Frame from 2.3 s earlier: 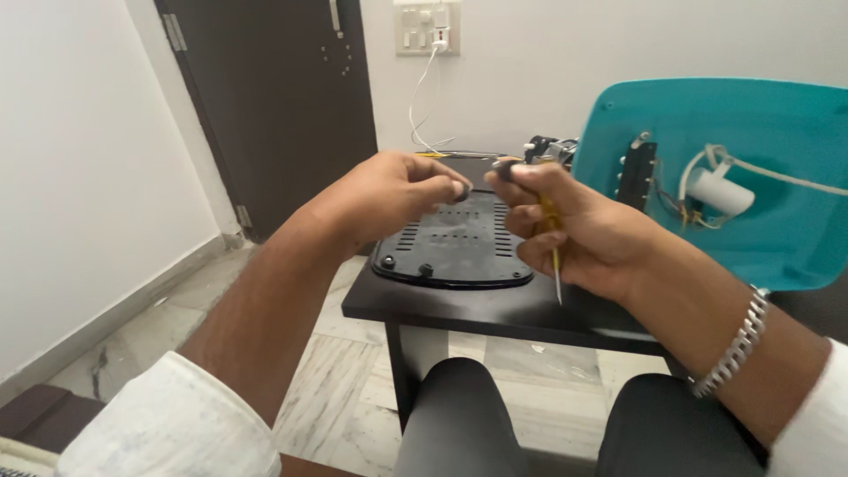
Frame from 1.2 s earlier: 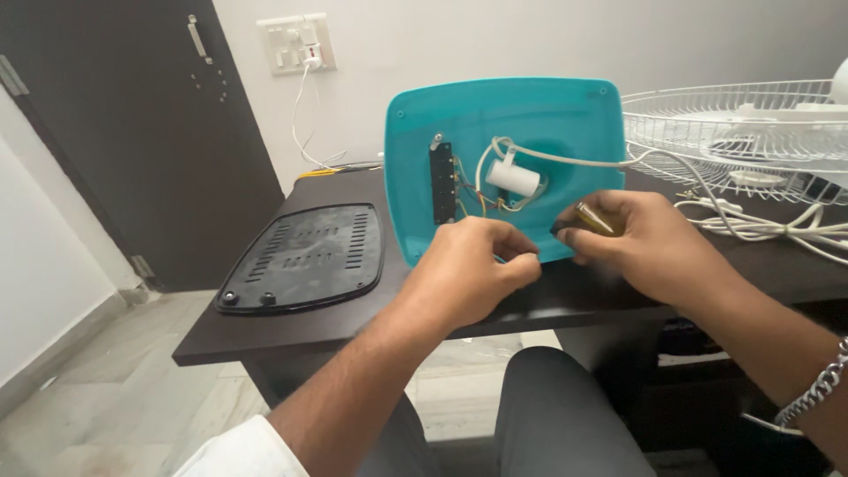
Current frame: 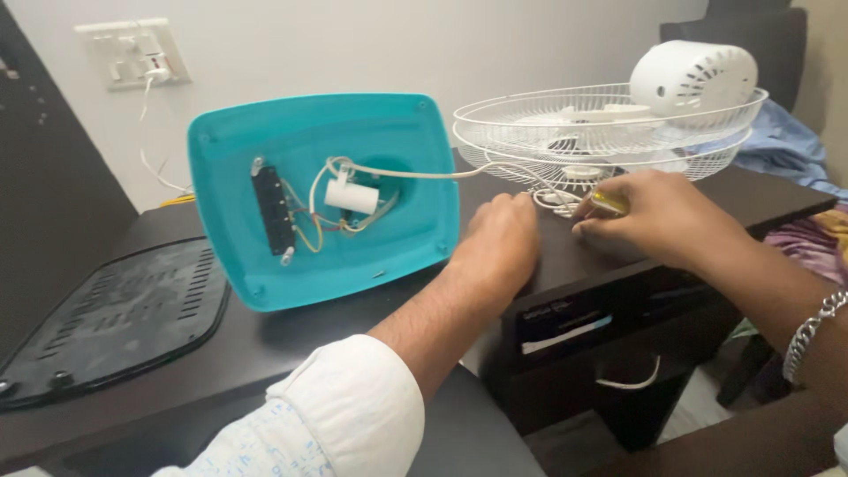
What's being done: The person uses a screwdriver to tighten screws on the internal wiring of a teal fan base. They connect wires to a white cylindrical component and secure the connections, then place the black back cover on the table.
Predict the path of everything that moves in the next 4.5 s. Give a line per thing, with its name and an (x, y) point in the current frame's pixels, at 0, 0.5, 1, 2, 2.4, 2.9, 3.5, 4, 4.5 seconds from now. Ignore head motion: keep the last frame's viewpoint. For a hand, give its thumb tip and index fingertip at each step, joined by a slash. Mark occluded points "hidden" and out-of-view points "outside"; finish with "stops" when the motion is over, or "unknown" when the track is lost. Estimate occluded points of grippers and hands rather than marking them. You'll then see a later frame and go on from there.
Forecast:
yellow-handled screwdriver: (608, 204) (608, 206) (494, 232) (404, 242) (411, 239) (411, 241) (409, 233) (430, 196) (426, 206)
left hand: (523, 230)/(523, 223) (511, 243)/(518, 240) (443, 238)/(450, 242) (339, 291)/(339, 279) (356, 285)/(357, 270) (366, 280)/(368, 267) (360, 277)/(363, 268) (363, 246)/(361, 236) (364, 238)/(370, 222)
right hand: (576, 232)/(582, 214) (570, 235)/(577, 216) (450, 269)/(457, 251) (398, 275)/(403, 251) (412, 275)/(406, 261) (406, 275)/(405, 251) (399, 261)/(392, 240) (389, 233)/(388, 224) (386, 238)/(388, 238)

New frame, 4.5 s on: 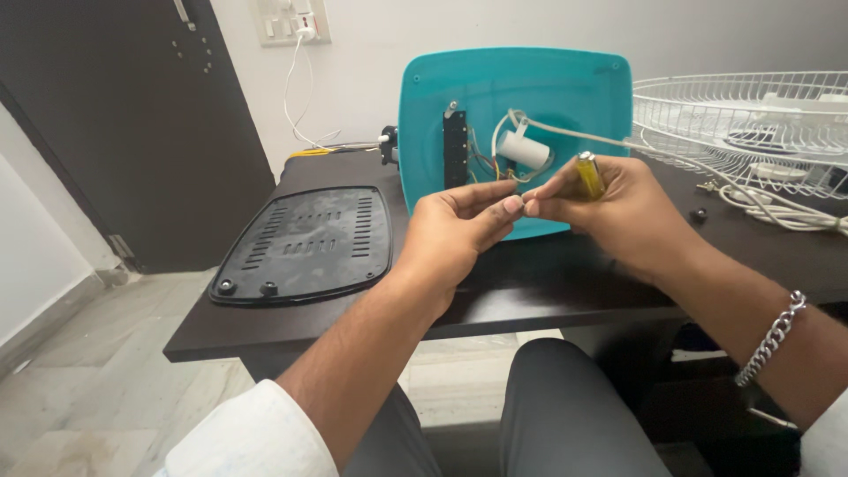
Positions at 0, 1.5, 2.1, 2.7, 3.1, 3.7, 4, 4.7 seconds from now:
yellow-handled screwdriver: (590, 176) (576, 189) (581, 200) (720, 207) (771, 201) (742, 190) (767, 176) (419, 207)
black rubber foot: hidden hidden (542, 211) (660, 229) (670, 224) (685, 217) (692, 214) (692, 214)
left hand: (517, 201)/(516, 188) (525, 212)/(524, 197) (532, 228)/(539, 212) (644, 215)/(656, 224) (680, 211)/(686, 210) (684, 207)/(678, 201) (673, 209)/(670, 210) (258, 209)/(264, 205)
right hand: (538, 205)/(539, 205) (527, 209)/(543, 200) (547, 225)/(544, 205) (675, 234)/(664, 221) (733, 226)/(734, 210) (720, 212)/(725, 207) (727, 194)/(736, 182) (371, 239)/(392, 237)

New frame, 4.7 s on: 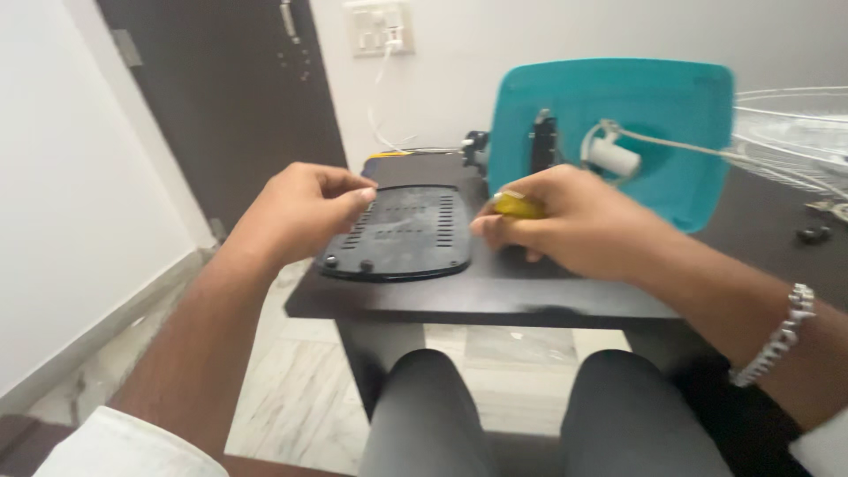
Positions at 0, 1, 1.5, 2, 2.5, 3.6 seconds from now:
yellow-handled screwdriver: (518, 207) (400, 225) (508, 199) outside outside outside
black rubber foot: (366, 266) (434, 243) (472, 230) (677, 242) (841, 251) hidden
black rubber foot: (330, 261) (337, 238) hidden hidden hidden outside
left hand: (366, 197)/(368, 195) (341, 236)/(339, 230) (452, 154)/(451, 156) (676, 222)/(662, 216) (721, 259)/(703, 250) (829, 247)/(834, 240)
right hand: (470, 233)/(485, 235) (387, 264)/(393, 251) (480, 242)/(469, 226) (821, 242)/(825, 234) outside outside

